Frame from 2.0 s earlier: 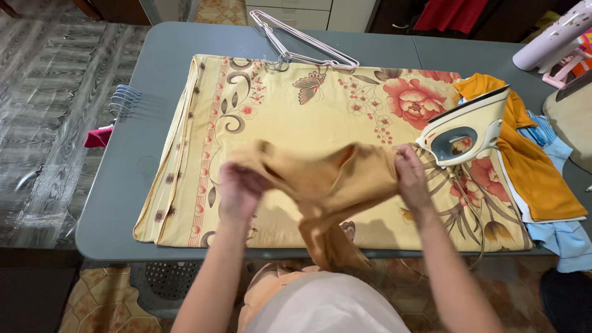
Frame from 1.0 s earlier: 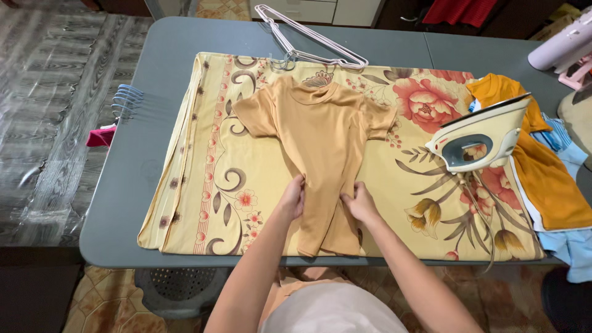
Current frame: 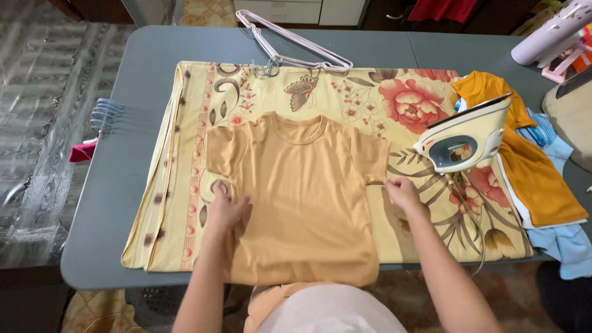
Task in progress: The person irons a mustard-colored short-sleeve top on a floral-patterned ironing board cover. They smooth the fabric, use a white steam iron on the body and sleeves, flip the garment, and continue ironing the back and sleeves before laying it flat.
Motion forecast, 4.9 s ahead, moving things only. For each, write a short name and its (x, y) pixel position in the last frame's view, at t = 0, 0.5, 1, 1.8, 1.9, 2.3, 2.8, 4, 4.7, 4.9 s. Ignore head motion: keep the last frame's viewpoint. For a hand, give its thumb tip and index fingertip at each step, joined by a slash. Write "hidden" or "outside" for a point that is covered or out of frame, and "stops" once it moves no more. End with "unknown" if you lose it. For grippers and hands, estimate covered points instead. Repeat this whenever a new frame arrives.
white steam iron: (464, 139) (464, 139) (469, 123) (396, 173) (398, 187) (379, 153) (379, 155) (382, 164) (381, 151) (384, 165)
left hand: (249, 196)/(217, 179) (277, 184)/(261, 161) (390, 179)/(389, 167) (324, 153)/(317, 137) (320, 158)/(314, 140) (318, 159)/(313, 144) stops
right hand: (383, 182)/(389, 185) (397, 176)/(411, 173) (468, 144)/(472, 140) (399, 165)/(410, 152) (402, 183)/(413, 170) (383, 145)/(395, 135) (385, 147)/(396, 139) (394, 159)/(395, 148) (389, 145)/(397, 137) (390, 159)/(398, 150)

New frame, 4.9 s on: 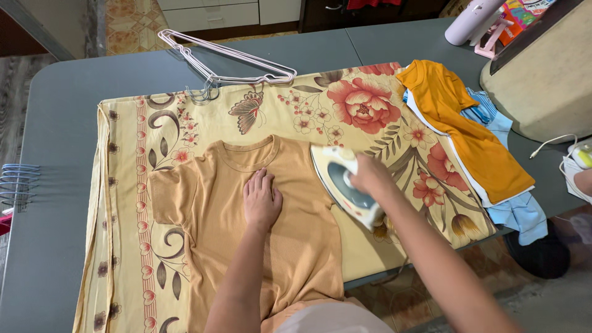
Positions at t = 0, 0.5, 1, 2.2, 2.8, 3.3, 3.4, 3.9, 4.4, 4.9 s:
white steam iron: (347, 184) (359, 175) (366, 187) (352, 182) (343, 176) (353, 203) (348, 190) (367, 205) (365, 180) (355, 177)
right hand: (352, 177)/(358, 165) (357, 163)/(376, 150) (364, 171)/(385, 165) (356, 174)/(367, 162) (346, 166)/(356, 154) (361, 198)/(368, 184) (354, 182)/(363, 171) (372, 199)/(383, 188) (369, 170)/(380, 161) (359, 167)/(369, 157)

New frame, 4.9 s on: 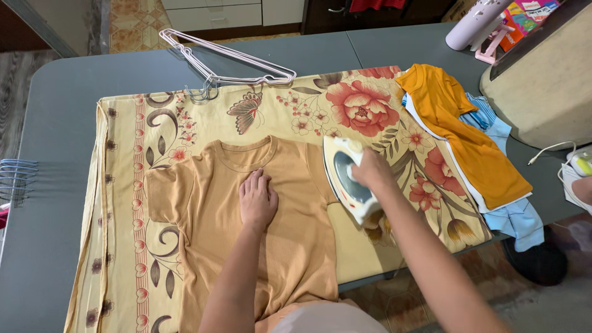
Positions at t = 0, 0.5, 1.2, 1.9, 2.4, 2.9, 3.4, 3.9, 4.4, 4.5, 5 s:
tan mustard short-sleeve top: (255, 227) (255, 227) (255, 227) (255, 227) (255, 227) (265, 217) (273, 239) (262, 249) (252, 170) (262, 184) (262, 198)
white steam iron: (351, 178) (347, 193) (342, 184) (352, 194) (383, 157) (411, 118) (416, 142) stops
left hand: (271, 189)/(267, 178) (271, 189)/(268, 178) (271, 191)/(266, 179) (272, 194)/(266, 179) (260, 180)/(255, 167) (241, 163)/(210, 152) (276, 188)/(262, 193) (266, 218)/(260, 213) (240, 193)/(250, 183) (265, 230)/(266, 220) (258, 274)/(272, 267)
right hand: (355, 168)/(365, 158) (354, 187)/(362, 177) (346, 176)/(354, 164) (360, 188)/(367, 177) (390, 151)/(400, 137) (413, 136)/(428, 131) (369, 180)/(377, 173) (324, 163)/(324, 160) (353, 154)/(348, 155) (359, 172)/(349, 172) (351, 192)/(345, 187)

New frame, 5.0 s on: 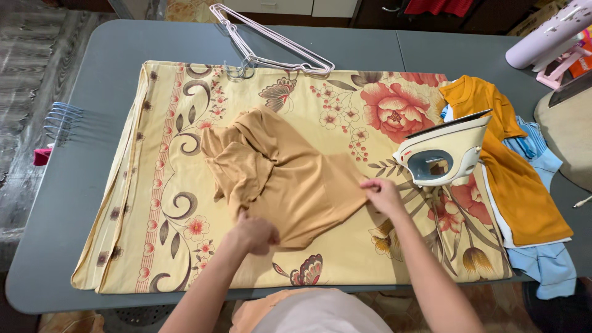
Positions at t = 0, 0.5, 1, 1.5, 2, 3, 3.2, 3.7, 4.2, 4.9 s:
white steam iron: (443, 153) (443, 153) (430, 142) (348, 181) (349, 192) (354, 202) (348, 193) (350, 196) (357, 209) (349, 195)
left hand: (261, 247)/(276, 244) (323, 243)/(324, 233) (326, 179)/(323, 153) (312, 186)/(308, 163) (308, 186)/(306, 163) stops
right hand: (368, 191)/(362, 184) (379, 191)/(385, 180) (429, 160)/(438, 155) (351, 171)/(366, 164) (357, 185)/(369, 176) (363, 198)/(370, 187) (360, 188)/(367, 179) (360, 194)/(368, 185) (366, 207)/(373, 195) (358, 191)/(367, 179)

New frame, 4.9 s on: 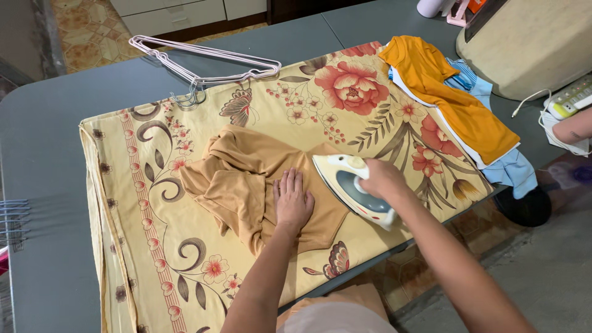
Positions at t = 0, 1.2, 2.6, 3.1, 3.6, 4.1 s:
white steam iron: (354, 188) (356, 160) (354, 173) (355, 179) (389, 208) (387, 210)
right hand: (361, 180)/(363, 167) (355, 149)/(356, 137) (351, 162)/(354, 150) (350, 167)/(354, 156) (389, 199)/(383, 184) (383, 198)/(382, 187)

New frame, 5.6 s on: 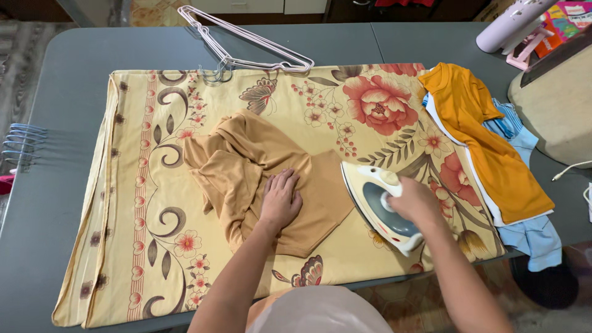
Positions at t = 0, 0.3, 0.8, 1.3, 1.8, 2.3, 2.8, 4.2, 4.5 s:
tan mustard short-sleeve top: (263, 183) (263, 183) (271, 185) (271, 188) (275, 214) (272, 178) (273, 183) (252, 203) (252, 197)
white steam iron: (381, 204) (415, 152) (423, 157) stops
left hand: (297, 193)/(296, 176) (298, 193)/(297, 177) (271, 199)/(268, 186) (267, 226)/(259, 205) (225, 177)/(261, 165) (284, 146)/(264, 137) (222, 211)/(202, 184) (309, 175)/(307, 168) (326, 183)/(319, 177)
right hand: (388, 198)/(392, 184) (420, 162)/(433, 151) (415, 170)/(422, 172) (297, 206)/(289, 209) (296, 216)/(277, 192) (344, 185)/(360, 167) (349, 196)/(352, 179) (346, 183)/(350, 173) (352, 180)/(354, 175)

